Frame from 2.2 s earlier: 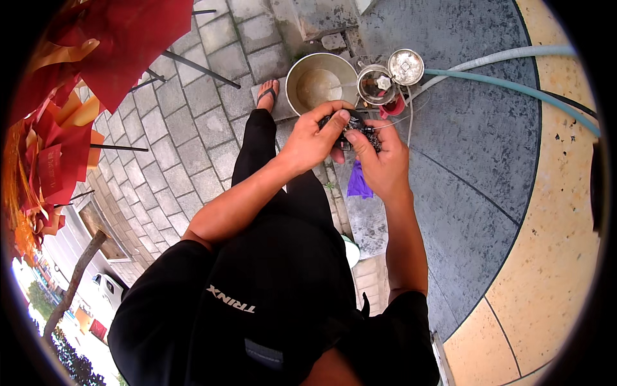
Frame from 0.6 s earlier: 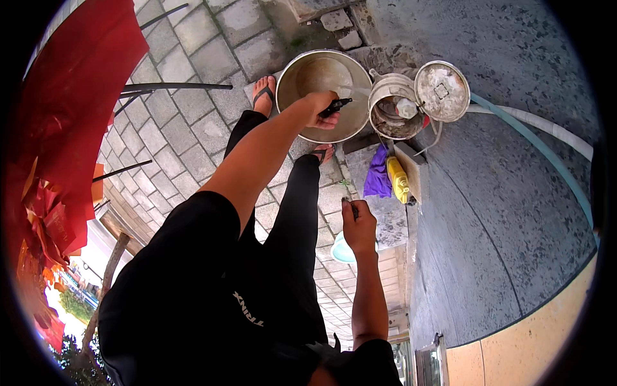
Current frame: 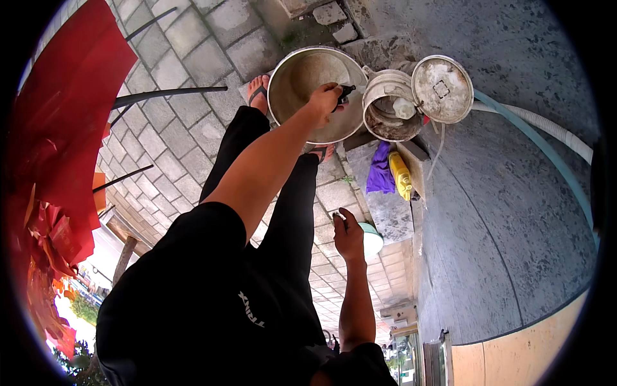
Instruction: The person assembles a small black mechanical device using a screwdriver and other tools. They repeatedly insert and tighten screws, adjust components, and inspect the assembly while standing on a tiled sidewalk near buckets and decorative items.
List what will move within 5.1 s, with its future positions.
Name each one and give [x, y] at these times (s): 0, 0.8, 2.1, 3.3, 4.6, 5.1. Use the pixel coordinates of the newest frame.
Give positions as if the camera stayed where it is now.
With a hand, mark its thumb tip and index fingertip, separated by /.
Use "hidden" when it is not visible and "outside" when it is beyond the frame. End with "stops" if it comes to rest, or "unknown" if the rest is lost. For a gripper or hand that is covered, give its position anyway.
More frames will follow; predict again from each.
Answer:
black bicycle gear shifter with cable: [342, 95] [331, 170] [268, 115] [232, 208] hidden [173, 303]
steel wool scrubber: [340, 218] [354, 215] hidden hidden hidden hidden
left hand: [340, 89]/[342, 90] [319, 182]/[322, 126] [265, 132]/[264, 88] [249, 240]/[220, 174] [257, 291]/[258, 290] [173, 308]/[167, 302]
right hand: [337, 217]/[339, 211] [360, 193]/[357, 174] [403, 112]/[408, 104] [358, 98]/[362, 93] [307, 172]/[313, 179] [199, 228]/[207, 225]

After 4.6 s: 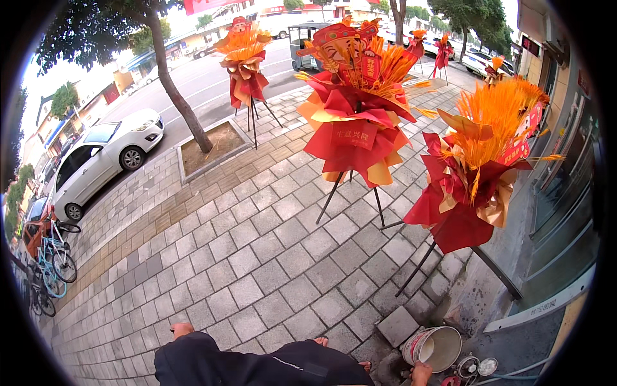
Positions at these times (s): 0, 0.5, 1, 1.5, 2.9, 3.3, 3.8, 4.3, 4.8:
black bicycle gear shifter with cable: hidden [237, 238] [240, 303] [401, 366] outside outside outside outside outside
left hand: [193, 328]/[191, 327] [233, 236]/[235, 227] [240, 298]/[240, 299] [390, 380]/[411, 354] outside/[408, 383] outside outside outside outside
right hand: [419, 361]/[416, 366] [409, 317]/[408, 321] outside outside/[410, 383] outside outside outside outside outside

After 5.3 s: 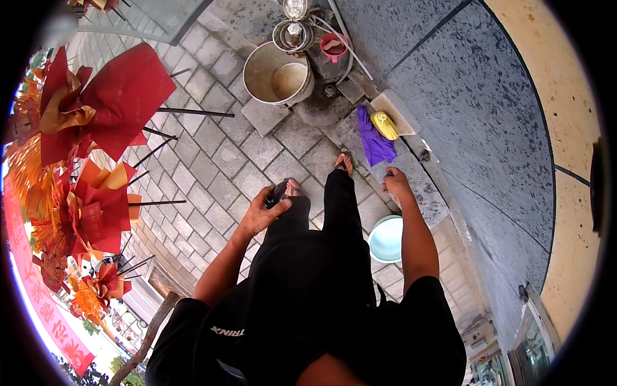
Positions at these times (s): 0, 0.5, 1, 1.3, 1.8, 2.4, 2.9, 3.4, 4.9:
black bicycle gear shifter with cable: [276, 195] [287, 172] [310, 176] [327, 224] [323, 331] [363, 366] [410, 368] [423, 378] [444, 384]
left hand: [288, 202]/[278, 192] [298, 182]/[289, 171] [308, 199]/[315, 163] [317, 243]/[337, 213] [310, 334]/[335, 331] [369, 368]/[363, 366] [414, 368]/[408, 370] [427, 377]/[423, 379] [446, 384]/[443, 383]
right hand: [383, 175]/[384, 169] [397, 181]/[401, 178] [384, 213]/[382, 212] [353, 234]/[347, 223] [338, 347]/[338, 339] [326, 356]/[326, 353] [295, 316]/[292, 312] [359, 362]/[358, 360] [441, 385]/[441, 384]

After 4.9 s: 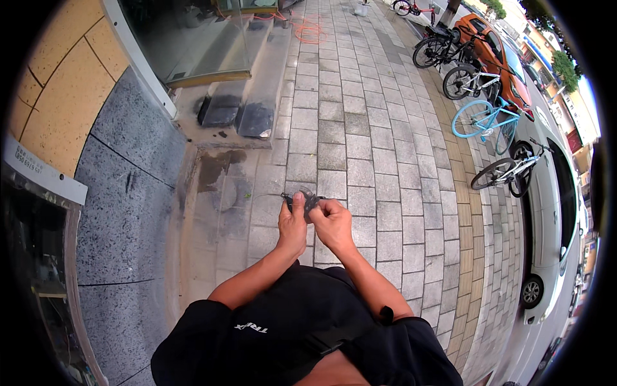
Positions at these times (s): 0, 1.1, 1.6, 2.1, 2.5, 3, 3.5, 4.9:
black bicycle gear shifter with cable: [305, 204] [321, 45] [342, 19] [348, 7] [356, 6] [360, 3] outside [363, 5]
left hand: [296, 195]/[306, 199] [309, 37]/[321, 41] [339, 15]/[343, 23] [344, 3]/[349, 9] [353, 3]/[356, 9] outside/[362, 4] outside/[363, 2] [366, 2]/[368, 4]
right hand: [315, 209]/[317, 207] [339, 47]/[337, 52] [346, 20]/[348, 16] [351, 10]/[357, 9] [358, 8]/[363, 8] [356, 1]/[367, 0] outside [372, 5]/[371, 6]

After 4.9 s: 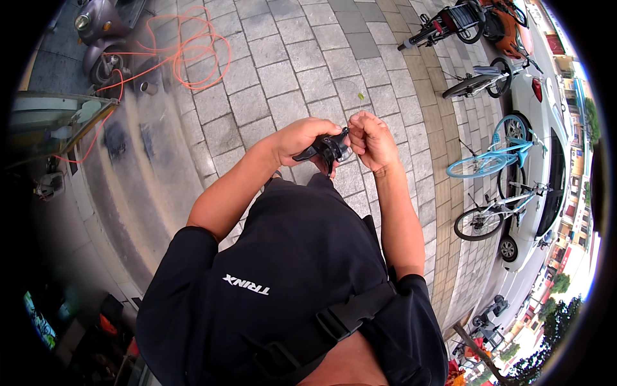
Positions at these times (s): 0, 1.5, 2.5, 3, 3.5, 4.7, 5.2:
black bicycle gear shifter with cable: [327, 149] [342, 155] [333, 153] [333, 151] [336, 154] [322, 153] [330, 153]
left hand: [337, 125]/[347, 145] [338, 137]/[352, 152] [331, 138]/[345, 152] [330, 137]/[344, 151] [329, 140]/[345, 155] [324, 137]/[338, 151] [331, 137]/[343, 151]
right hand: [355, 117]/[353, 124] [341, 134]/[339, 139] [335, 136]/[332, 141] [335, 136]/[330, 142] [335, 140]/[325, 145] [333, 132]/[330, 138] [328, 137]/[325, 143]

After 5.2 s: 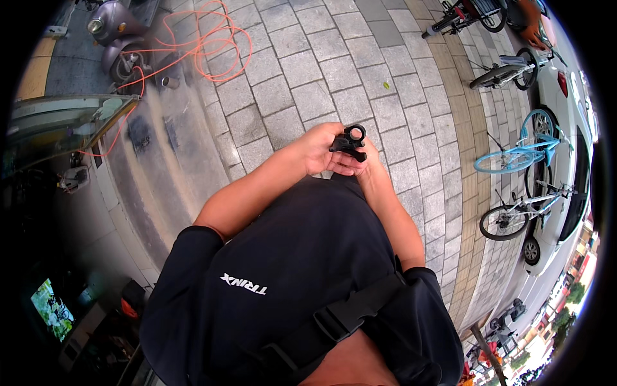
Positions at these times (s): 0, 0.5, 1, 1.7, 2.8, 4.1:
black bicycle gear shifter with cable: [348, 144] [338, 141] [336, 139] [331, 118] [342, 80] [351, 93]
left hand: [347, 127]/[360, 142] [339, 127]/[350, 145] [337, 127]/[349, 144] [311, 95]/[341, 114] [363, 97]/[354, 101] [346, 133]/[335, 60]
right hand: [346, 128]/[343, 134] [342, 125]/[336, 131] [339, 127]/[331, 132] [345, 122]/[344, 128] [377, 99]/[365, 102] [370, 125]/[375, 112]

